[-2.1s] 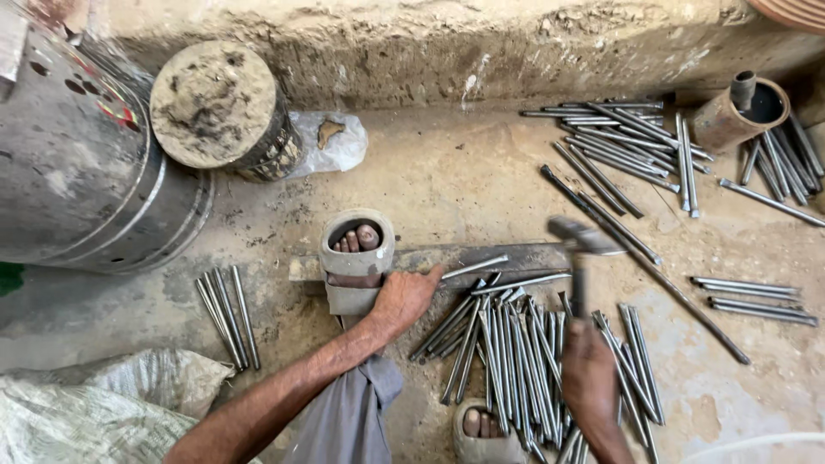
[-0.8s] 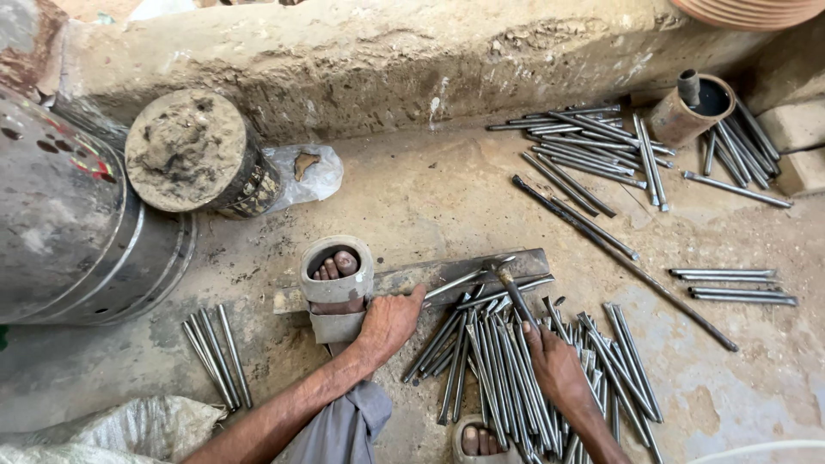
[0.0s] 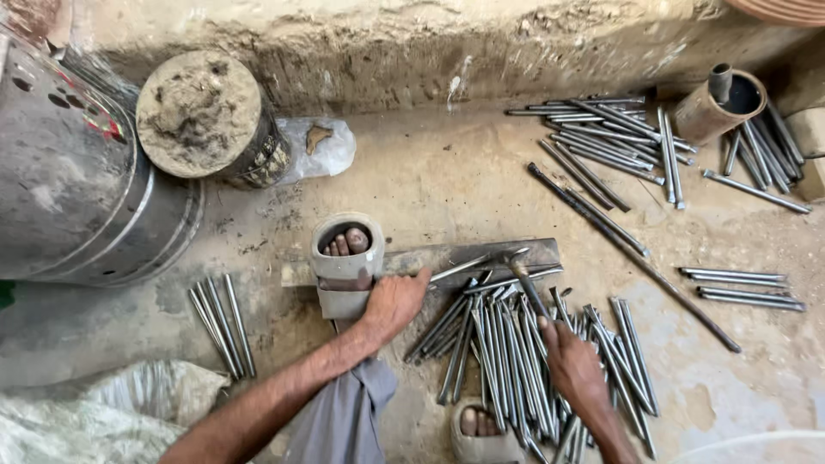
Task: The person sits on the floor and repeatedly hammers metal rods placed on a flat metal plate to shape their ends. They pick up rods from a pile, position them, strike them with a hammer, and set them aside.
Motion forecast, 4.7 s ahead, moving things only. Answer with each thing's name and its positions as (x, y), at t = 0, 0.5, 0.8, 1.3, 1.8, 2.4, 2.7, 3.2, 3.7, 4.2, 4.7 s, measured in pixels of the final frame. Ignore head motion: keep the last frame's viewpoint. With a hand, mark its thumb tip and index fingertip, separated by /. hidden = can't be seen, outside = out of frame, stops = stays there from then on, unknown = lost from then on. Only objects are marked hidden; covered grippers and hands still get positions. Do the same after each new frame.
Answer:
hammer with dark handle: (528, 289) (524, 275) (527, 277) (523, 280) (526, 279) (520, 283) (570, 263) (538, 269) (527, 275) (518, 284) (521, 299)
steel rod: (456, 269) (453, 268) (468, 256) (456, 306) (465, 266) (459, 267) (460, 266) (459, 267) (454, 278) stops
left hand: (416, 285)/(416, 280) (415, 281)/(413, 278) (425, 280)/(424, 272) (441, 300)/(438, 296) (432, 285)/(426, 277) (416, 283)/(417, 279) stops
right hand: (546, 314)/(548, 328) (538, 311)/(542, 334) (534, 310)/(535, 328) (532, 311)/(528, 321) (541, 314)/(533, 333) (534, 318)/(541, 321) (581, 315)/(567, 328) (562, 308)/(560, 317) (551, 313)/(554, 319) (534, 310)/(539, 315) (540, 331)/(530, 346)

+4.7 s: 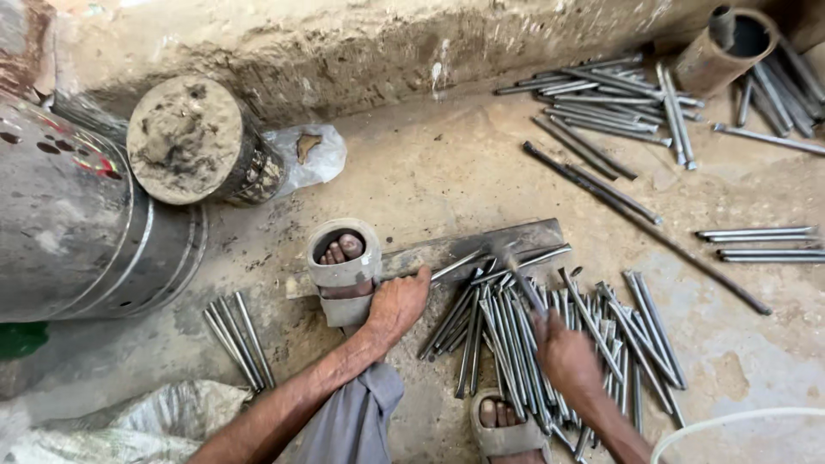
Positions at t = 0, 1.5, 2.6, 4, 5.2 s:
hammer with dark handle: (525, 285) (527, 320) (517, 263) (580, 260) (548, 270)
steel rod: (454, 266) (457, 290) (457, 259) (454, 262) hidden
left hand: (417, 284)/(415, 281) (443, 292)/(435, 291) (420, 282)/(418, 277) (418, 283)/(415, 280) (483, 353)/(482, 336)
right hand: (546, 316)/(540, 332) (542, 349)/(547, 359) (538, 296)/(542, 306) (569, 313)/(559, 325) (564, 307)/(561, 337)

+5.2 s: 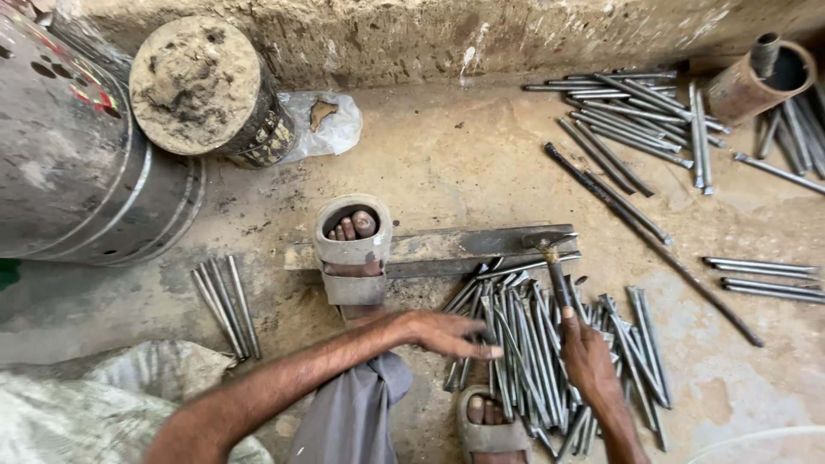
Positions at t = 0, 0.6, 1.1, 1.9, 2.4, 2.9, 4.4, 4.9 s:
hammer with dark handle: (557, 276) (548, 279) (539, 279) (559, 282) (579, 294) (554, 282) (641, 243) (589, 265)
steel rod: (245, 307) (245, 307) (220, 302) (460, 243) (486, 261) stops
left hand: (488, 351)/(482, 333) (260, 274)/(251, 269) (241, 309)/(216, 320) (408, 267)/(398, 243) (450, 277)/(445, 266) (453, 275)/(446, 273) stops
right hand: (570, 315)/(560, 344) (552, 306)/(542, 331) (543, 306)/(533, 316) (561, 321)/(549, 346) (583, 335)/(565, 356) (571, 323)/(568, 328) (641, 303)/(622, 314) (596, 312)/(589, 330)

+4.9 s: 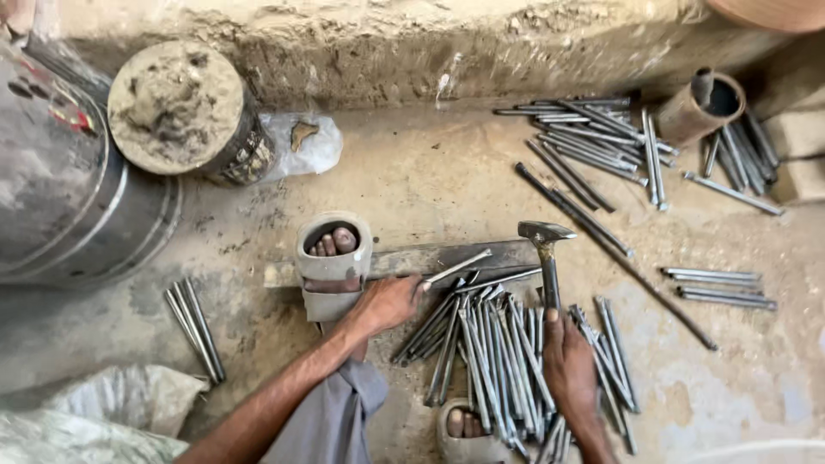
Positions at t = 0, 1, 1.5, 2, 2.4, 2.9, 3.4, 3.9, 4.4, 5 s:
hammer with dark handle: (549, 273) (524, 285) (518, 290) (517, 296) (568, 287) (533, 286) (533, 277) (541, 279) (540, 274) (540, 296)
steel rod: (456, 267) (456, 271) (449, 274) (447, 273) (452, 270) (451, 269) (449, 269) (449, 269) (448, 268) (454, 295)
right hand: (557, 316)/(553, 334) (538, 327)/(532, 340) (535, 320)/(534, 325) (534, 323)/(528, 336) (555, 324)/(547, 329) (535, 322)/(535, 332) (537, 316)/(535, 327) (550, 325)/(550, 330) (552, 319)/(545, 333) (547, 331)/(542, 347)

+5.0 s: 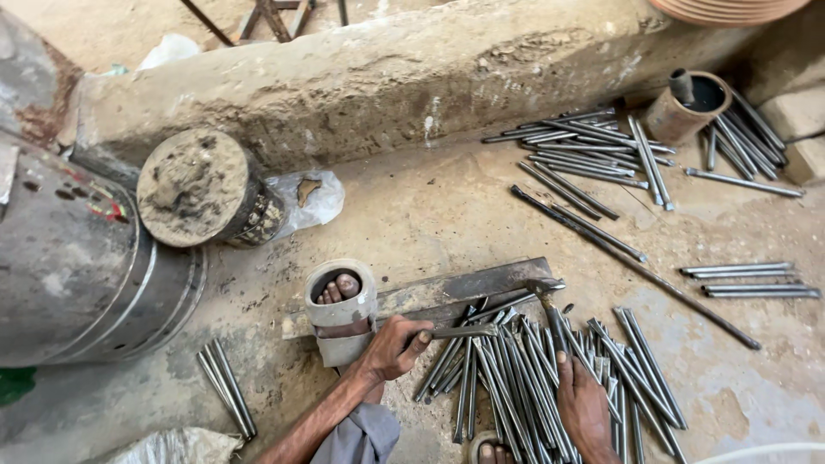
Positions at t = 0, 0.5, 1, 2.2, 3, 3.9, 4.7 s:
hammer with dark handle: (553, 320) (552, 322) (515, 307) (579, 266) (530, 307) stops
steel rod: (458, 331) (460, 291) (453, 298) (453, 297) (450, 302) (448, 332) (455, 300)
left hand: (429, 335)/(429, 335) (432, 318)/(426, 317) (430, 320)/(420, 323) (428, 324)/(417, 328) (427, 325)/(414, 326) (426, 341)/(427, 330) (441, 317)/(414, 330)
right hand: (565, 356)/(564, 373) (562, 361)/(561, 384) (532, 346)/(545, 342) (575, 319)/(572, 333) (547, 340)/(556, 354) (544, 344)/(541, 360) (548, 344)/(552, 353)

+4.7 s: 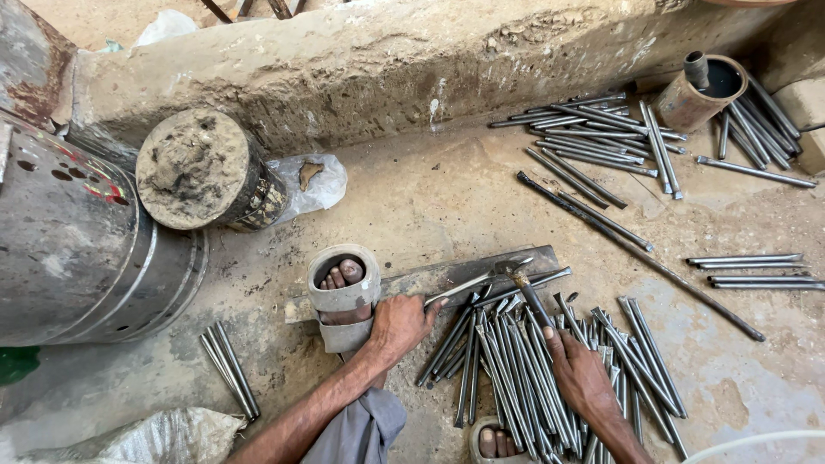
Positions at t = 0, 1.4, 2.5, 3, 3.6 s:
steel rod: (458, 287) (453, 298) (456, 299) (470, 307) (454, 318)
left hand: (443, 305)/(416, 317) (440, 311)/(412, 321) (435, 313)/(410, 322) (445, 318)/(437, 318) (438, 319)/(431, 318)
right hand: (551, 333)/(554, 341) (552, 333)/(559, 351) (544, 329)/(543, 348) (556, 323)/(556, 355) (547, 330)/(539, 352)

